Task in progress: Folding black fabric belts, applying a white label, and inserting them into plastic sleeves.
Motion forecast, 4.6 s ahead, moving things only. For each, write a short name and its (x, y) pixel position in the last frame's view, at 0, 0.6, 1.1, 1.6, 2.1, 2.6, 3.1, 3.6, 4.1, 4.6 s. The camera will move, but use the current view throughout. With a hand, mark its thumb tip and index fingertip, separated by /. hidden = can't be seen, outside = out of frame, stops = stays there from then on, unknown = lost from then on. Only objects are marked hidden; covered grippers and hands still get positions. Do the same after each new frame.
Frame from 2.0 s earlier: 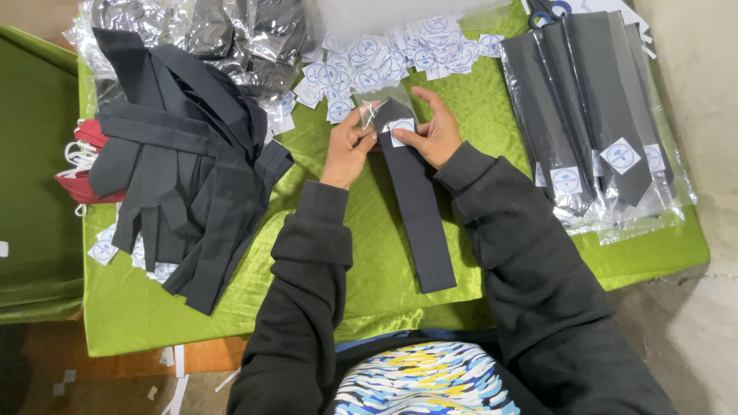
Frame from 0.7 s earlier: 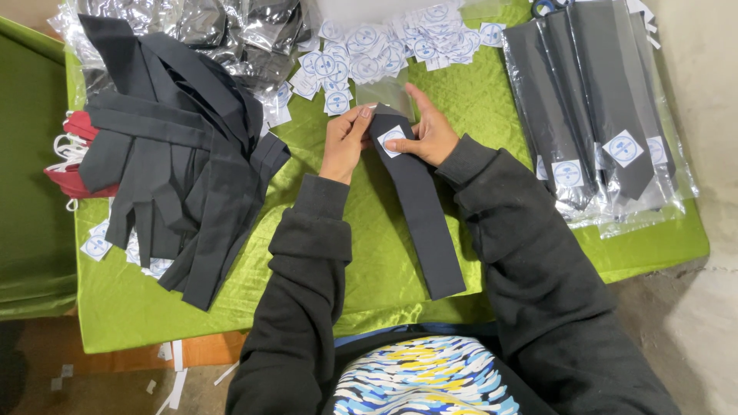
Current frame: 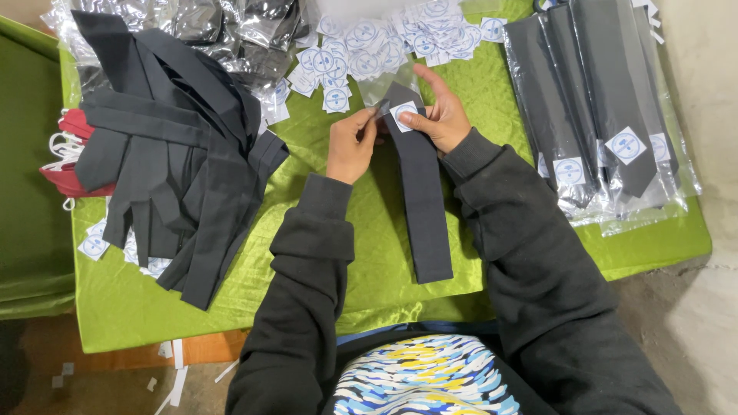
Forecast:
folded black fabric tie: (420, 183) (419, 183) (419, 186) (411, 189) (407, 191) (411, 186) (413, 181) (412, 172) (422, 155) (408, 141)
clear plastic sleeve: (384, 78) (381, 80) (379, 82) (375, 86) (376, 86) (379, 89) (388, 97) (393, 99) (409, 104) (396, 95)
white label with blue logo: (405, 116) (402, 118) (402, 119) (391, 126) (388, 129) (389, 119) (393, 117) (392, 106) (408, 89) (385, 78)
left hand: (373, 119)/(386, 113) (383, 115)/(390, 113) (383, 130)/(389, 120) (382, 111)/(371, 135) (389, 113)/(378, 91) (390, 129)/(375, 88) (406, 133)/(384, 100) (410, 146)/(391, 116) (425, 165)/(409, 131) (400, 146)/(390, 121)
right hand: (403, 114)/(417, 65) (399, 116)/(421, 71) (397, 119)/(421, 69) (384, 126)/(402, 71) (388, 135)/(402, 74) (394, 130)/(409, 74) (427, 170)/(442, 141) (430, 208)/(440, 206) (438, 180)/(449, 179) (434, 227)/(437, 217)

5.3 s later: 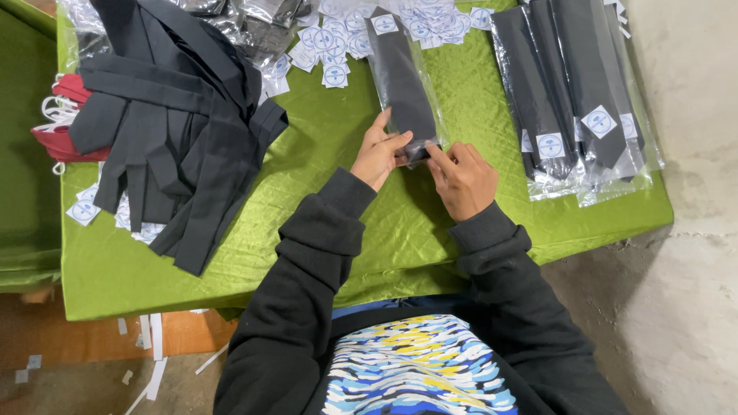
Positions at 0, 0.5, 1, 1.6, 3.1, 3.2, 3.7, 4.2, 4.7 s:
folded black fabric tie: (402, 86) (400, 86) (400, 89) (401, 93) (393, 108) (391, 137) (391, 176) (386, 174) (388, 156)
clear plastic sleeve: (401, 78) (400, 80) (400, 80) (402, 85) (394, 102) (392, 132) (396, 167) (392, 164) (392, 151)
white label with blue logo: (384, 24) (388, 25) (383, 28) (389, 35) (385, 47) (393, 76) (411, 134) (418, 124) (417, 103)
left hand: (409, 137)/(397, 111) (406, 133)/(387, 102) (411, 126)/(405, 109) (410, 133)/(394, 107) (405, 149)/(385, 128) (378, 154)/(352, 132) (389, 249)/(378, 210) (338, 266)/(342, 233) (351, 236)/(360, 214)
right hand: (430, 159)/(429, 149) (425, 184)/(440, 168) (436, 168)/(420, 132) (444, 168)/(445, 158) (433, 183)/(433, 183) (409, 221)/(408, 219) (427, 154)/(424, 145) (450, 127)/(445, 109) (412, 171)/(406, 158)

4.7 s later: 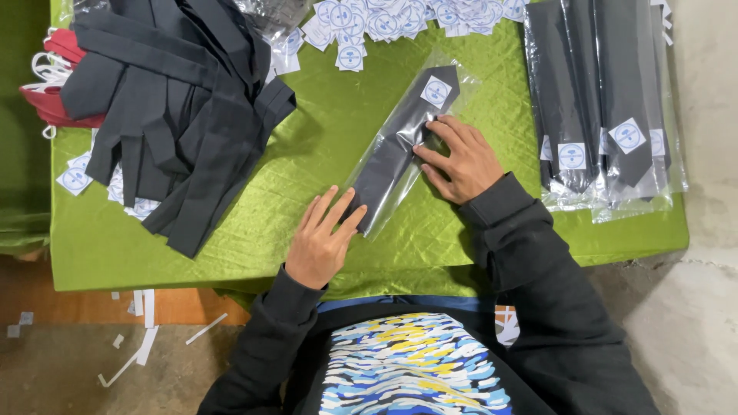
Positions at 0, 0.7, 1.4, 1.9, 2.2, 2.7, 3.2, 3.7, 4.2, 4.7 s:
left hand: (353, 228)/(364, 207) (377, 260)/(368, 230) (372, 251)/(373, 218) (340, 237)/(363, 220) (332, 237)/(363, 226) (335, 240)/(360, 226) (343, 240)/(357, 233) (335, 238)/(361, 225) (330, 238)/(359, 225) (329, 242)/(358, 229)
right hand: (423, 165)/(418, 151) (336, 231)/(308, 207) (410, 87)/(404, 60) (438, 72)/(436, 54) (438, 73)/(437, 56) (440, 67)/(441, 53) (335, 229)/(306, 206) (358, 129)/(349, 95) (421, 63)/(425, 24) (329, 192)/(302, 159)

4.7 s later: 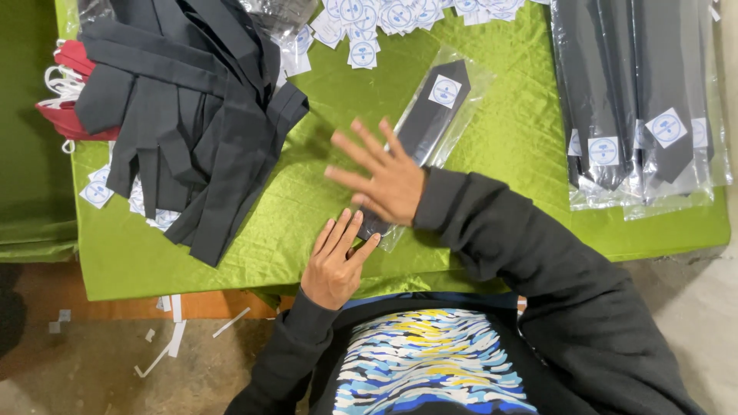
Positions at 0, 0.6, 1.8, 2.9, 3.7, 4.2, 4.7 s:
folded black fabric tie: (416, 146) (416, 146) (408, 166) (410, 173) stops
clear plastic sleeve: (420, 143) (420, 143) (410, 160) (412, 168) stops
left hand: (349, 248)/(379, 234) (346, 245)/(379, 233) (338, 237)/(335, 239) (380, 277)/(375, 235) (377, 273)/(374, 239) (377, 273)/(363, 252) (377, 272)/(374, 237)
right hand: (348, 199)/(319, 166) (395, 114)/(381, 82) (555, 21)/(516, 9) (361, 207)/(342, 182) (423, 106)/(410, 76) (328, 255)/(301, 231) (379, 147)/(361, 120)

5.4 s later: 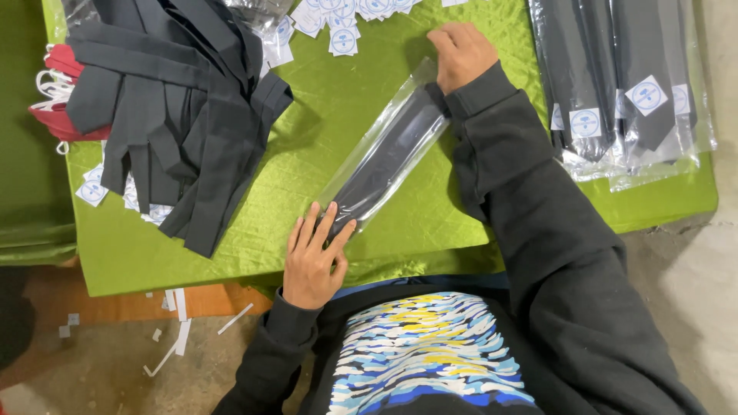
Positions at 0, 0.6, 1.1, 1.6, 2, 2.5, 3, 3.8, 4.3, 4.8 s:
folded black fabric tie: (392, 154) (439, 189) (643, 72) (607, 55) stops
clear plastic sleeve: (392, 150) (441, 186) (643, 74) (607, 62) stops
white label with blue logo: hidden hidden (649, 126) (634, 124) (623, 123) (608, 122) stops
long black fabric tie: (203, 71) (203, 71) (203, 71) (203, 71) (203, 71) (281, 118) (241, 161) (220, 175) (286, 152) (235, 158)
left hand: (335, 243)/(354, 221) (264, 226)/(265, 199) (288, 221)/(292, 206) (291, 223)/(295, 209) (245, 202)/(244, 187) (327, 144)/(332, 116) (201, 158)/(197, 147) (349, 203)/(361, 198) (256, 152)/(255, 137) (41, 185)/(33, 183)
right hand: (437, 46)/(428, 36) (447, 177)/(425, 165) (676, 17)/outside (567, 91)/(591, 43) (516, 93)/(548, 24) (377, 158)/(349, 166) (519, 37)/(519, 9) (372, 202)/(370, 191) (517, 110)/(519, 79) (524, 105)/(524, 78)

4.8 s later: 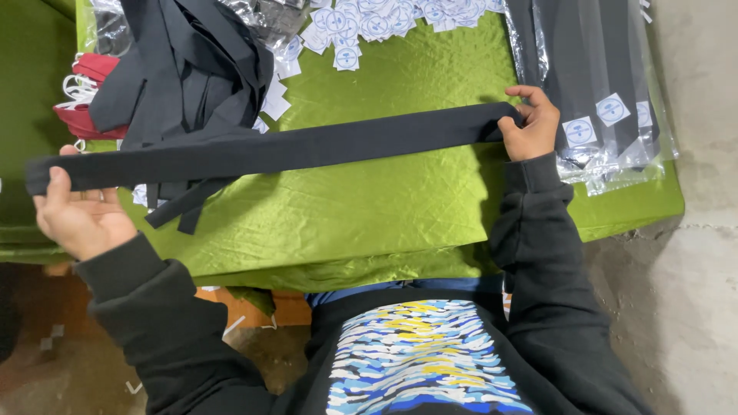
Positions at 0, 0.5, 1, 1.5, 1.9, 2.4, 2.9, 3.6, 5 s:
long black fabric tie: (248, 153) (291, 149) (294, 144) (294, 144) (294, 154) (324, 125) (331, 181) (363, 134) (314, 192)
left hand: (67, 170)/(58, 169) (281, 167)/(278, 154) (347, 171)/(316, 142) (363, 163)/(345, 128) (337, 156)/(322, 139) (322, 143)/(310, 125) (380, 211)/(367, 229) (206, 169)/(171, 163) (235, 146)/(205, 129)
right hand: (508, 117)/(508, 94) (436, 129)/(431, 103) (440, 132)/(451, 98) (425, 139)/(429, 105) (450, 127)/(465, 92) (394, 153)/(403, 159) (376, 157)/(365, 147) (619, 49)/(602, 25) (392, 200)/(401, 213)

